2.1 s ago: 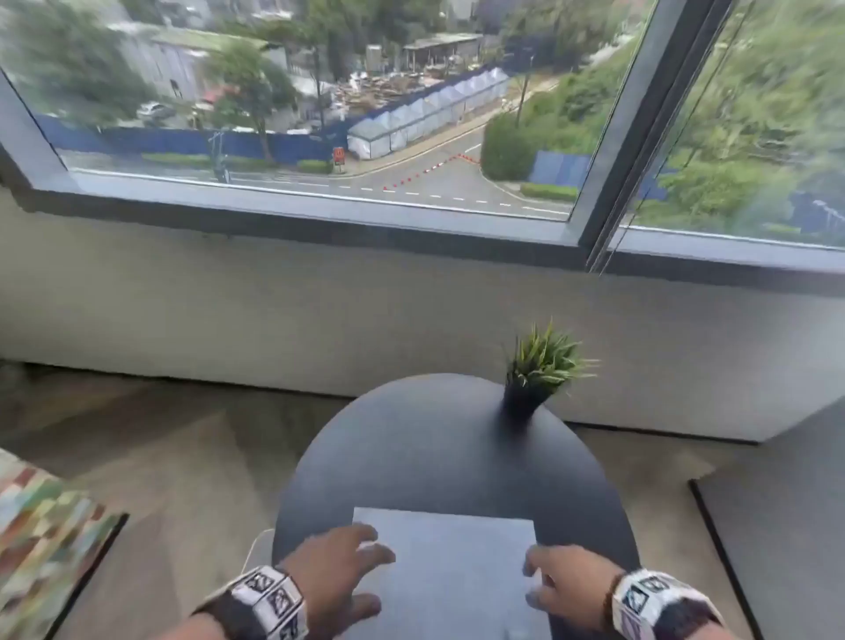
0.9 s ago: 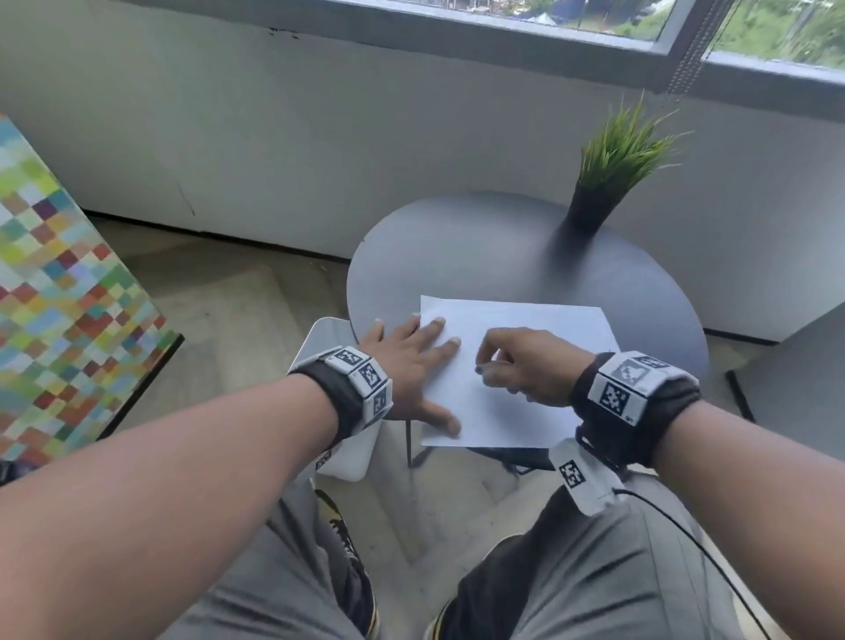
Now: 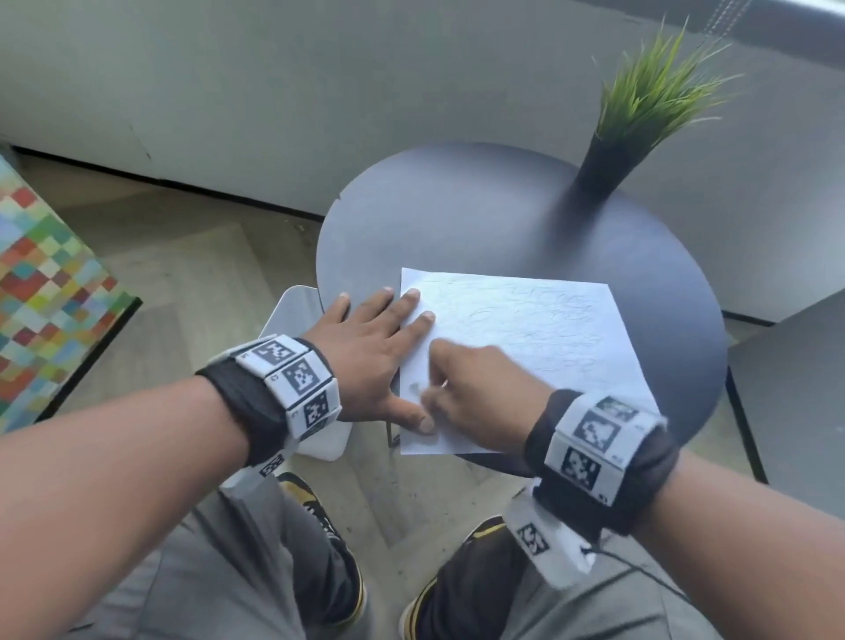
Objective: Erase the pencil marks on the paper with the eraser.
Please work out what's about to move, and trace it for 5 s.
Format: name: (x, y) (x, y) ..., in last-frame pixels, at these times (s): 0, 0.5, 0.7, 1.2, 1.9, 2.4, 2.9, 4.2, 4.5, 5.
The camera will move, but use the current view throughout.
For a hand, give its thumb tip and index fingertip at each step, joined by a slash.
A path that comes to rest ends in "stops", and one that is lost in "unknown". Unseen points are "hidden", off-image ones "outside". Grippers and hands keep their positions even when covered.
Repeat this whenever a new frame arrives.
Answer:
small white eraser: (458, 336) (455, 329) (430, 371) (429, 371) (444, 378) (461, 358) (486, 357) (510, 354) (500, 366) (529, 344)
left hand: (437, 425)/(430, 310) (436, 425)/(428, 310) (438, 426)/(430, 310) (438, 425)/(432, 310) (453, 426)/(452, 319) (452, 430)/(464, 322) (454, 433)/(467, 323) (456, 437)/(488, 326) (458, 438)/(494, 329) (468, 429)/(492, 334)
right hand: (423, 384)/(439, 380) (456, 326)/(472, 327) (437, 359)/(452, 362) (431, 369)/(451, 366) (447, 371)/(462, 368) (462, 367)/(475, 363) (487, 355)/(503, 353) (505, 351)/(526, 349) (499, 363)/(516, 360) (529, 340)/(550, 334)

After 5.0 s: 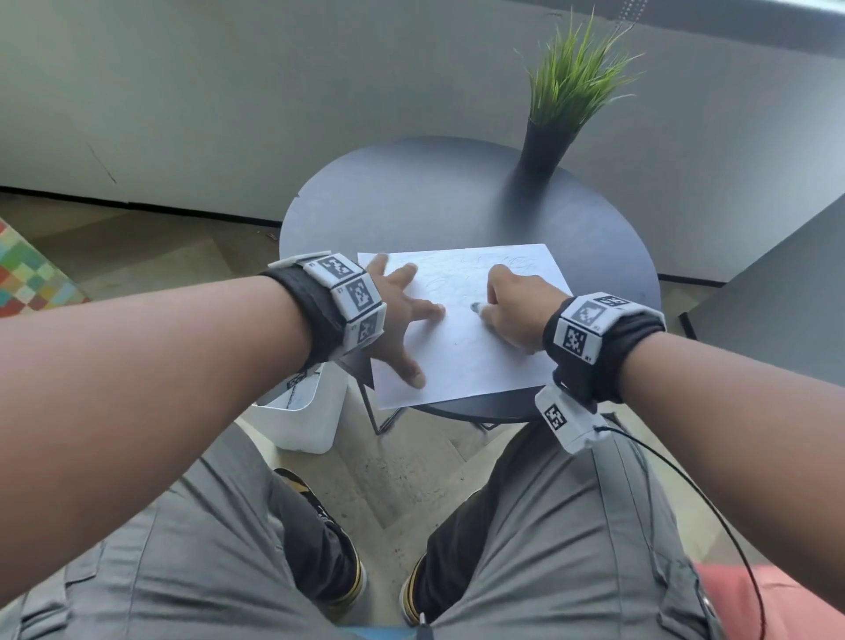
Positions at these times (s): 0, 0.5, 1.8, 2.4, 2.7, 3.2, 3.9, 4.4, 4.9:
small white eraser: (478, 307) (476, 312) (448, 361) (466, 320) (472, 313) (433, 344) (463, 333) (466, 341) (498, 303)
left hand: (426, 385)/(445, 303) (428, 395)/(449, 301) (431, 403)/(463, 304) (453, 387)/(466, 301) (446, 395)/(463, 296) (442, 395)/(452, 283) (445, 393)/(467, 289) (448, 398)/(476, 295) (449, 398)/(480, 294)
right hand: (479, 305)/(498, 299) (476, 311)/(487, 310) (454, 355)/(459, 347) (466, 321)/(481, 315) (468, 308)/(493, 309) (442, 340)/(434, 328) (466, 329)/(477, 326) (472, 340)/(475, 336) (497, 301)/(509, 300)

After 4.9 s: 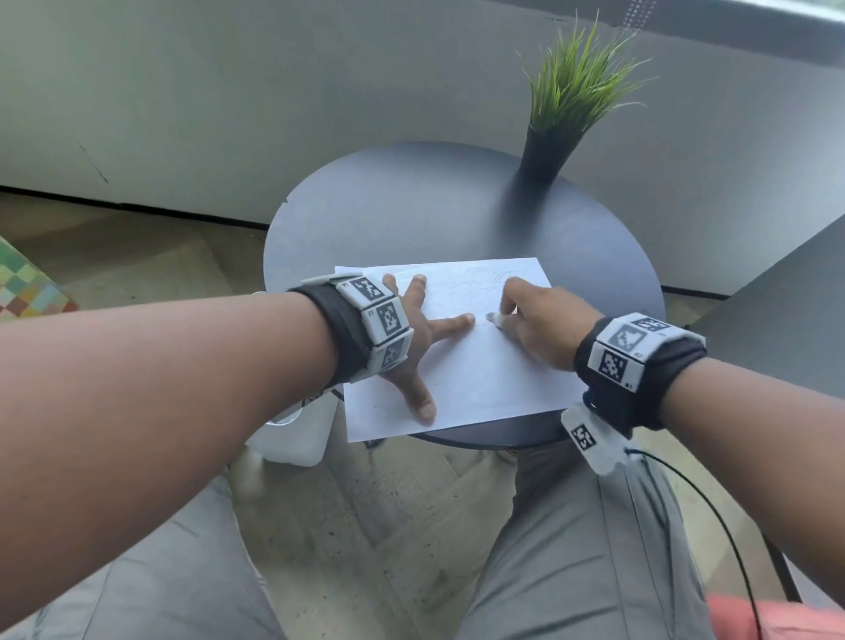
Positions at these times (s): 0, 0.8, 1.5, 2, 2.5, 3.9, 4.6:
white paper sheet with pencil marks: (452, 342) (451, 343) (435, 345) stops
small white eraser: (494, 318) (487, 322) (466, 354) (485, 334) (445, 377) (514, 336) (498, 357)
left hand: (440, 421)/(475, 309) (431, 414)/(450, 307) (431, 418)/(461, 310) (444, 423)/(469, 313) (444, 423)/(469, 310) (455, 426)/(491, 313) (480, 422)/(493, 315)
right hand: (493, 316)/(506, 315) (485, 319)/(500, 317) (476, 353)/(476, 344) (488, 337)/(491, 331) (473, 380)/(458, 367) (521, 338)/(528, 333) (509, 358)/(510, 347)

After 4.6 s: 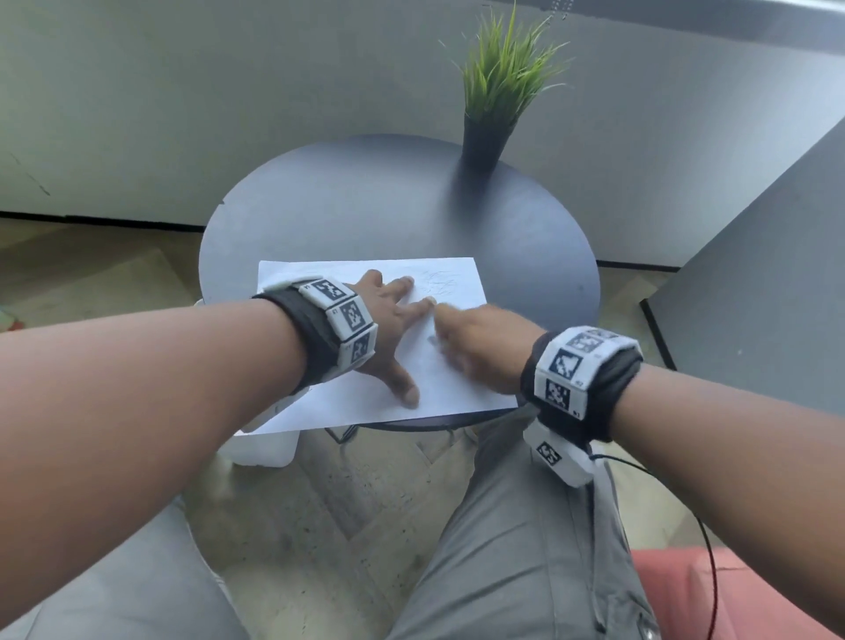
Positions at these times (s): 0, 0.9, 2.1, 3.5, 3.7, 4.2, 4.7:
small white eraser: (436, 340) (450, 306) (463, 319) (471, 330) (463, 340) (467, 333) (471, 327)
left hand: (418, 404)/(431, 300) (417, 404)/(433, 292) (424, 403)/(449, 298) (458, 397)/(450, 298) (456, 400)/(453, 295) (458, 403)/(455, 289) (459, 405)/(465, 293)
right hand: (444, 341)/(447, 330) (454, 308)/(462, 301) (468, 319)/(480, 316) (472, 332)/(481, 328) (461, 340)/(470, 335) (464, 377)/(467, 374) (473, 329)/(483, 324)

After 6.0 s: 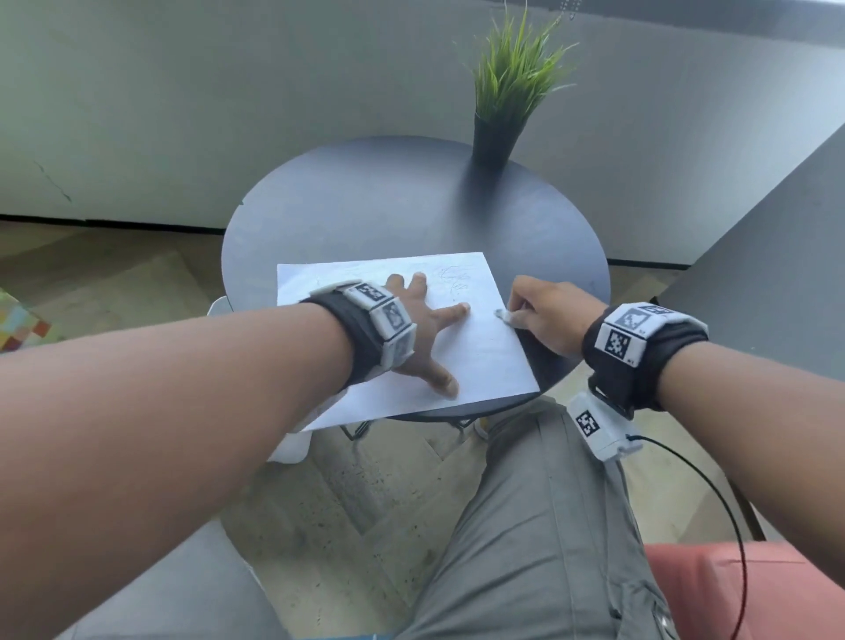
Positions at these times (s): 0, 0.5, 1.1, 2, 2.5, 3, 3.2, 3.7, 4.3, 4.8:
white paper sheet with pencil marks: (396, 334) (383, 331) (404, 322) (407, 317) (407, 317) (407, 317) (407, 317) (423, 302) (422, 302) (405, 317)
small white eraser: (503, 314) (452, 316) (414, 370) (458, 325) (420, 401) (453, 347) (446, 352) (407, 384) (471, 315) (442, 345)
left hand: (463, 391)/(468, 302) (442, 366)/(428, 293) (414, 409)/(427, 302) (421, 415)/(427, 312) (421, 416)/(429, 309) (420, 412)/(430, 306) (420, 410)/(430, 305) (417, 403)/(422, 308) (417, 402)/(420, 313) (417, 403)/(429, 301)
right hand: (501, 314)/(517, 316) (448, 312)/(458, 309) (421, 368)/(429, 362) (459, 325)/(470, 325) (428, 401)/(437, 393) (452, 348)/(472, 346) (443, 351)/(459, 351) (418, 381)/(422, 377) (472, 313)/(487, 318) (441, 340)/(459, 340)

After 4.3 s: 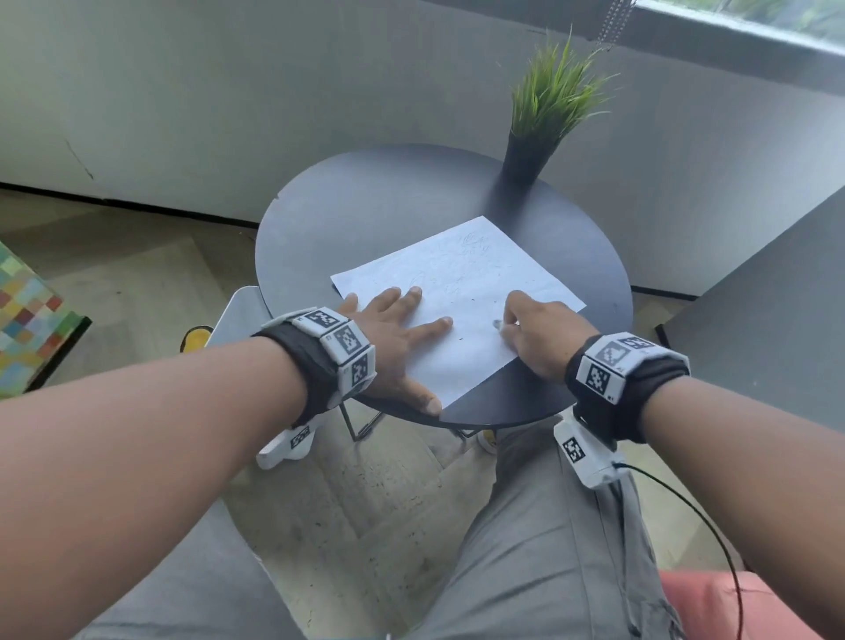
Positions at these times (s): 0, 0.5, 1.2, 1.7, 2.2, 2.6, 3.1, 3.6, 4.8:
white paper sheet with pencil marks: (456, 307) (438, 320) (436, 322) (436, 322) (436, 322) (436, 322) (436, 322) (436, 322) (417, 345)
small white eraser: (500, 325) (473, 352) (488, 329) (451, 373) (506, 345) (515, 343) (460, 392) (521, 335) (445, 366)
left hand: (446, 405)/(450, 318) (444, 406)/(459, 307) (441, 411)/(462, 311) (438, 413)/(464, 313) (439, 417)/(472, 319) (438, 418)/(473, 317) (438, 418)/(469, 317) (439, 417)/(468, 320) (443, 410)/(476, 304)
right hand: (502, 322)/(516, 329) (472, 347)/(488, 348) (488, 326)/(502, 327) (463, 375)/(468, 370) (509, 345)/(523, 346) (514, 342)/(531, 343) (469, 396)/(486, 393) (522, 334)/(535, 337) (465, 364)/(459, 353)

